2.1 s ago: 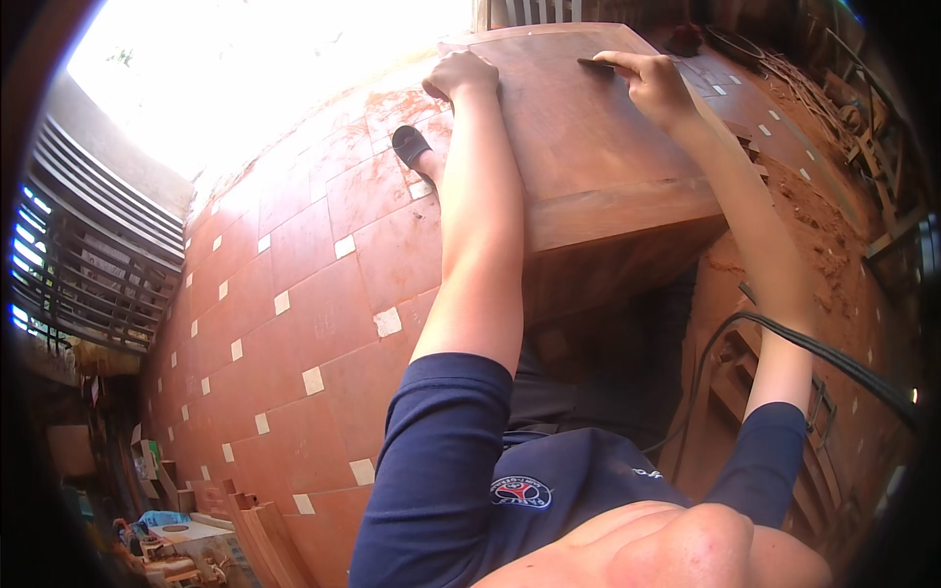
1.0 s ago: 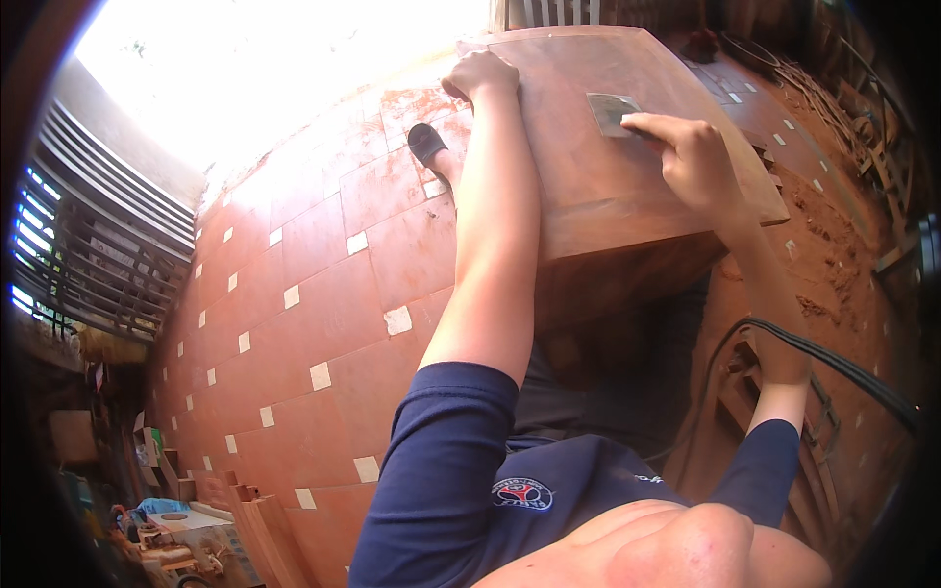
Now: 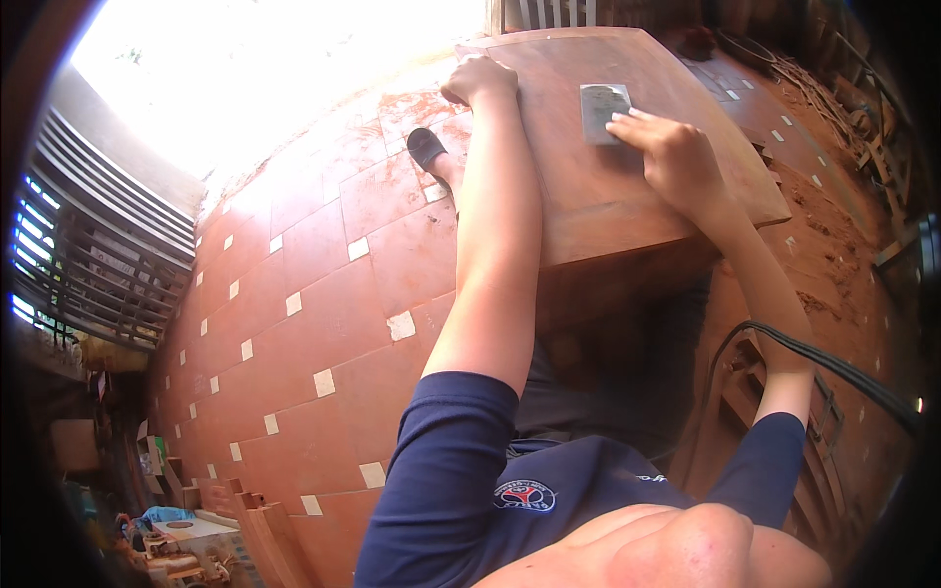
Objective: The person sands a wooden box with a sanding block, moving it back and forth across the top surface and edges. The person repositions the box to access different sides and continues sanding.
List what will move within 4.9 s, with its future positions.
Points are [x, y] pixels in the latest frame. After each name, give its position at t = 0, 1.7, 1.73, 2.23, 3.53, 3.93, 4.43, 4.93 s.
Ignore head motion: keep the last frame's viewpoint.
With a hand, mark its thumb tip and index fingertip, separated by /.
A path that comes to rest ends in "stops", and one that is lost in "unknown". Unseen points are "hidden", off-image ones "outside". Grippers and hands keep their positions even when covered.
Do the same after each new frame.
dark rectangular metal scraper: [604, 113] [661, 109] [649, 110] [672, 173] [603, 83] [690, 205] [638, 79] [696, 184]
right hand: [651, 140]/[615, 126] [707, 124]/[686, 103] [696, 122]/[673, 101] [730, 188]/[702, 168] [640, 94]/[624, 84] [743, 182]/[747, 192] [679, 78]/[674, 73] [743, 165]/[748, 176]

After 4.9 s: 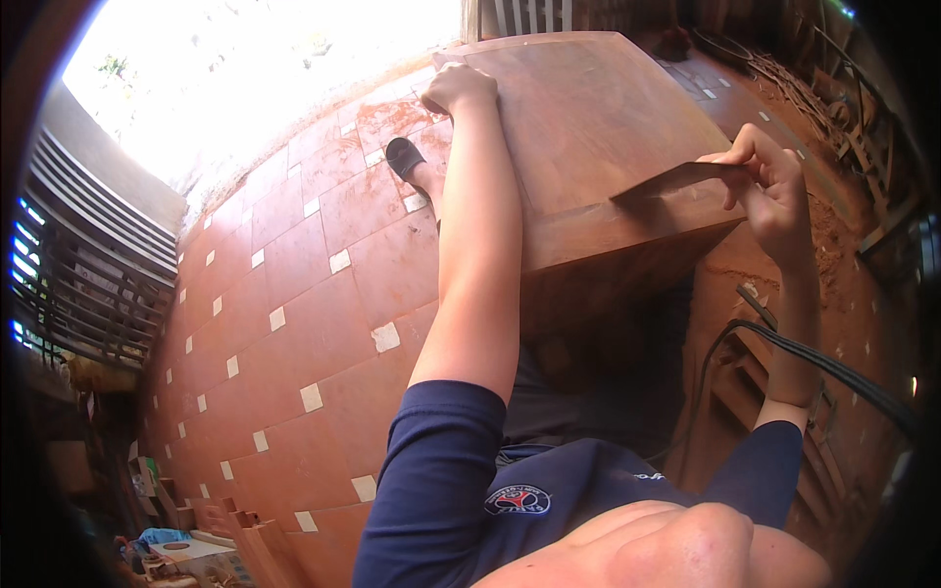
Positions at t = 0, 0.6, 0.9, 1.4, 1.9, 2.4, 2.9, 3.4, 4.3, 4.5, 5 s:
dark rectangular metal scraper: [670, 181] [623, 114] [607, 66] [609, 140] [610, 75] [608, 150] [596, 77] [668, 195] [626, 142] [684, 184] [593, 81]
right hand: [717, 159]/[723, 170] [625, 66]/[622, 70] [631, 31]/[627, 26] [667, 161]/[634, 151] [652, 60]/[641, 56] [673, 141]/[644, 130] [650, 73]/[622, 59] [726, 162]/[711, 163] [682, 129]/[668, 124] [715, 128]/[707, 130] [649, 66]/[635, 53]

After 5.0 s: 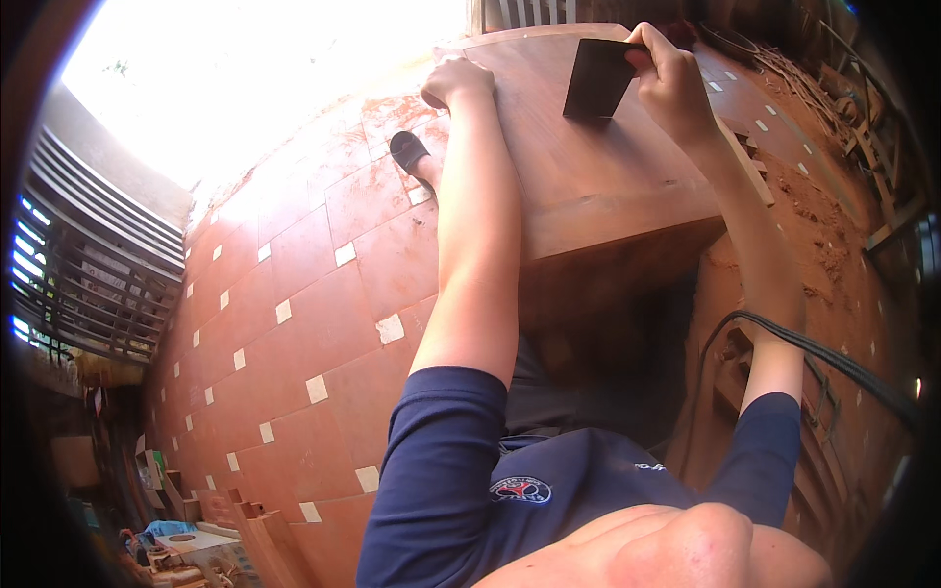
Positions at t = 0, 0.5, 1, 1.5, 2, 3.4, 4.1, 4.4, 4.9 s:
dark rectangular metal scraper: [598, 78] [643, 73] [568, 79] [722, 124] [583, 54] [560, 70] [588, 82] [585, 96] [580, 124]
left hand: [479, 68]/[460, 77] [478, 68]/[463, 80] [475, 69]/[458, 82] [474, 72]/[458, 81] [473, 79]/[430, 53] [465, 78]/[427, 62] [471, 78]/[435, 69] [455, 81]/[426, 74] [459, 85]/[442, 86]
right hand: [654, 64]/[640, 50] [690, 45]/[678, 36] [623, 86]/[596, 75] [748, 92]/[738, 89] [582, 21]/[575, 11] [588, 67]/[575, 65] [616, 39]/[619, 36] [596, 46]/[591, 42] [577, 71]/[576, 74]

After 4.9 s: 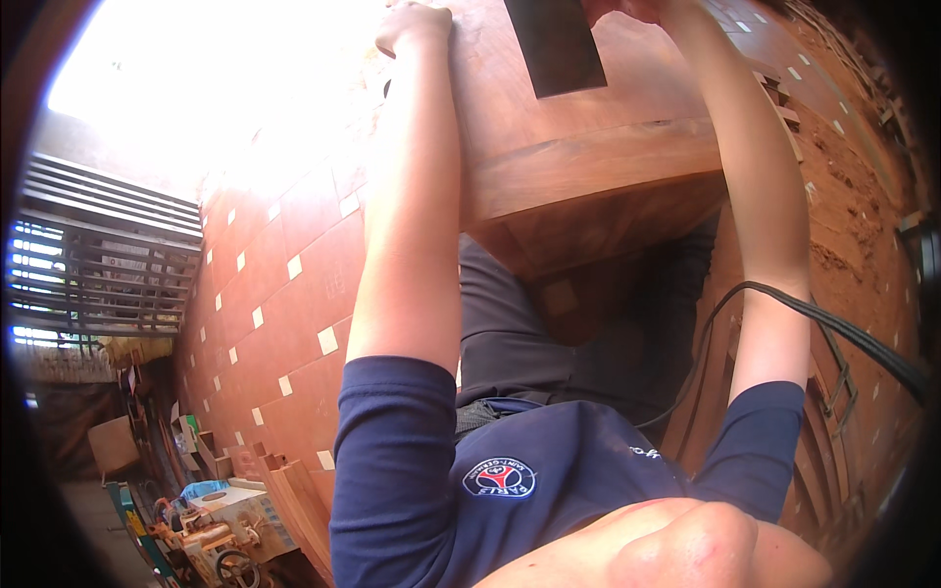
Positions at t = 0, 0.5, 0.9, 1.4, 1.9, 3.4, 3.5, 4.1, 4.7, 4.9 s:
dark rectangular metal scraper: [557, 41] [542, 24] [528, 9] [571, 31] [613, 57] [561, 36] [561, 36] [556, 47] [550, 60] [543, 52]
left hand: [424, 18]/[409, 21] [422, 19]/[411, 23] [424, 20]/[412, 24] [428, 21]/[417, 25] [451, 2]/outside outside outside outside stops

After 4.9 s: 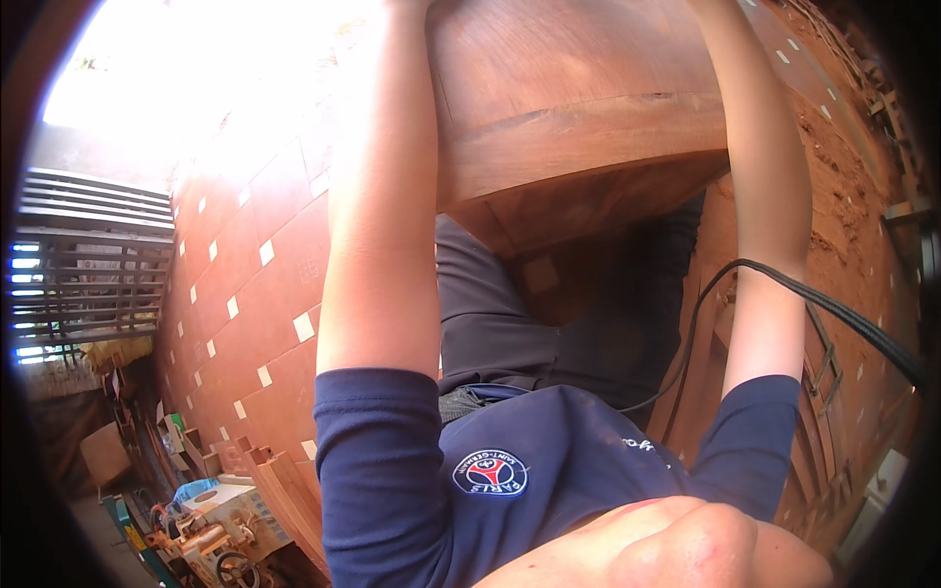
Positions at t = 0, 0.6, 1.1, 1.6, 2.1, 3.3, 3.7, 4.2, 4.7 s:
dark rectangular metal scraper: [534, 6] outside outside [561, 8] hidden outside outside outside outside

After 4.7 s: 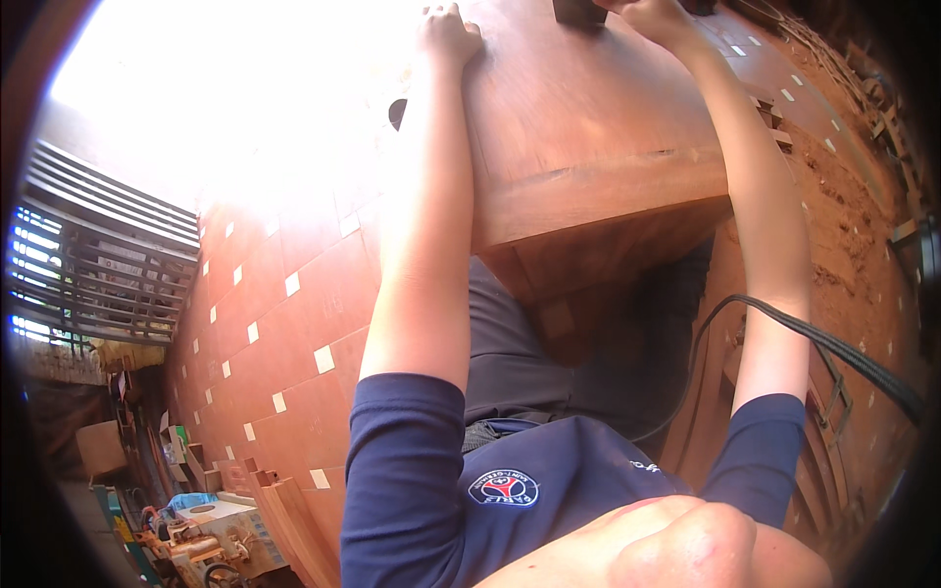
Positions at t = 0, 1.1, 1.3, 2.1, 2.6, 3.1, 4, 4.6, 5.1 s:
dark rectangular metal scraper: [578, 10] [593, 9] [598, 68] [584, 37] [594, 19] [627, 99] [607, 83] [599, 5] [688, 115]
left hand: [459, 22]/[446, 6] [470, 22]/[458, 5] [457, 23]/[445, 6] [458, 25]/[454, 10] [486, 16]/[489, 3] [481, 16]/[483, 2] [494, 6]/outside [491, 8]/outside [481, 6]/outside
right hand: [600, 7]/outside outside [588, 13]/[567, 8] [606, 21]/[591, 15] [633, 16]/[613, 2] [688, 106]/[642, 81] [668, 102]/[603, 82] [640, 12]/outside [709, 81]/[678, 55]

